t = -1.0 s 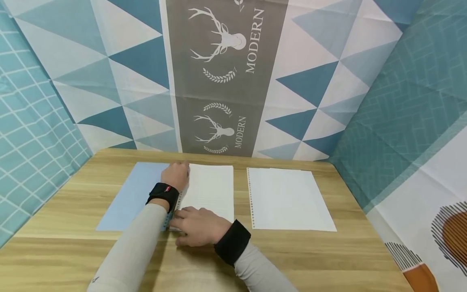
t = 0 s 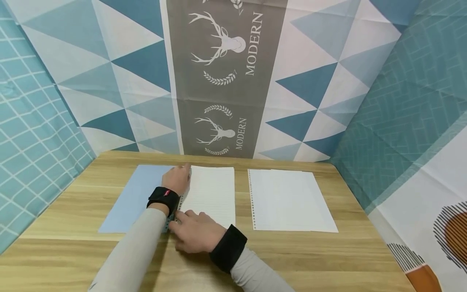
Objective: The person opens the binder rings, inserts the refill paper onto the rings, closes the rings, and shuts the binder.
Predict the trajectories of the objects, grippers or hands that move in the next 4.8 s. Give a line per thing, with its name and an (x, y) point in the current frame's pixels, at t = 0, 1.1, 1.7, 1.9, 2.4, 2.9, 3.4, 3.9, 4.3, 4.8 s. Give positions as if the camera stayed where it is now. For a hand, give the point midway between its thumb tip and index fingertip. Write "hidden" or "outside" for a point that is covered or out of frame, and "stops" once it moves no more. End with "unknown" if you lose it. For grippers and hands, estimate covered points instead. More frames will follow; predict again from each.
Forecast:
left hand: (184, 171) (191, 201) (191, 201) (191, 201) (198, 175) (224, 160) (227, 171) (240, 179) (244, 182) (244, 184)
right hand: (169, 240) (191, 252) (206, 245) (214, 234) (251, 178) (278, 152) (268, 161) (276, 166) (302, 168) (319, 185)

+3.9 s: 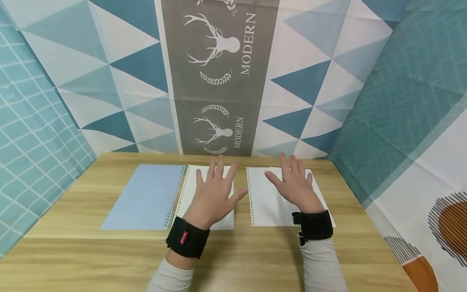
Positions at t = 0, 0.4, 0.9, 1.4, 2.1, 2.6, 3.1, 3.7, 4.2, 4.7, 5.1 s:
white punched refill sheet: (295, 195) (295, 195) (295, 195) (295, 195) (294, 196) (293, 196) (295, 196) (296, 193) (295, 191) (296, 181) (295, 186)
left hand: (236, 176) (241, 179) (240, 181) (256, 199) (278, 248) (278, 248) (278, 248) (274, 243) (273, 241) (275, 230) (270, 217)
right hand: (272, 163) (297, 165) (316, 181) (322, 201) (320, 204) (317, 202) (319, 201) (323, 195) (320, 194) (316, 189) (314, 185)

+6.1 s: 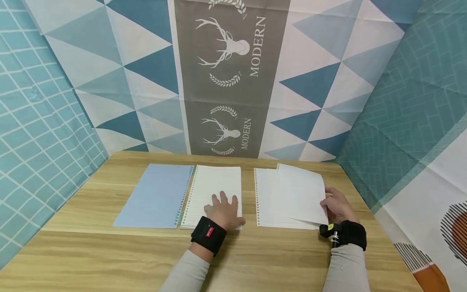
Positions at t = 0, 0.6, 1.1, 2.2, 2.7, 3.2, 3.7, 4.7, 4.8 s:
open ring binder with light blue cover: (188, 195) (205, 197) (221, 199) (233, 202) stops
white punched refill sheet: (301, 193) (303, 195) (318, 197) (331, 199) (330, 201) (328, 192) (331, 184) (318, 166) (316, 164)
stack of white punched refill paper: (295, 199) (298, 200) (313, 201) (324, 203) stops
left hand: (236, 211) (256, 217) (270, 225) (268, 223) (234, 210) (233, 214) (233, 209) (257, 179) (255, 177)
right hand: (321, 199) (327, 200) (347, 199) (359, 202) (355, 204) (356, 200) (359, 193) (342, 177) (340, 176)

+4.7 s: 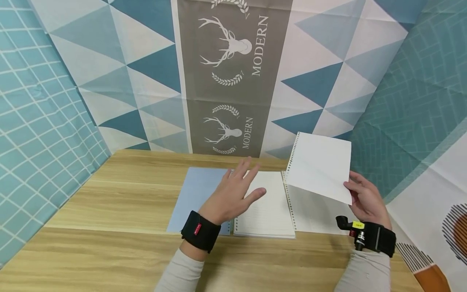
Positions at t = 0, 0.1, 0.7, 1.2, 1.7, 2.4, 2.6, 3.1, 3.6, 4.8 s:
white punched refill sheet: (320, 165) (318, 164) (305, 159) (292, 157) (284, 155) (272, 156) (270, 157) (269, 158) (268, 162) (265, 172)
left hand: (258, 178) (256, 176) (251, 170) (244, 166) unknown
right hand: (343, 176) (341, 175) (326, 173) (314, 169) (306, 168) (298, 162) (292, 164) (288, 170) (287, 172) (283, 177)

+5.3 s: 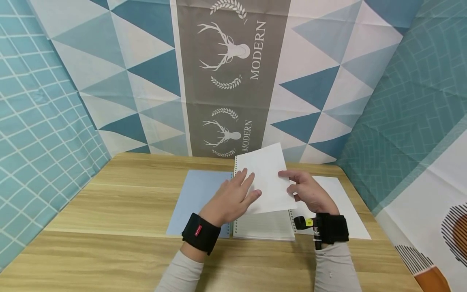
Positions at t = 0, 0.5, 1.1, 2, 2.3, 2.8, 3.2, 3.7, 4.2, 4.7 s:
white punched refill sheet: (262, 179) (262, 186) (260, 189) (259, 192) (259, 192) (259, 193) (261, 194) stops
left hand: (253, 183) (258, 189) (259, 193) (257, 198) unknown
right hand: (280, 182) (278, 185) (277, 187) (275, 189) stops

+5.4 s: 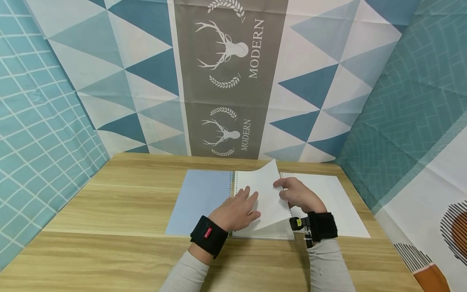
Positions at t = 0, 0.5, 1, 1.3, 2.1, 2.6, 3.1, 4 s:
left hand: (255, 205) (252, 207) (247, 210) (238, 211) (235, 212) (234, 215) (232, 222) (230, 225)
right hand: (274, 192) (275, 193) (274, 195) (274, 196) stops

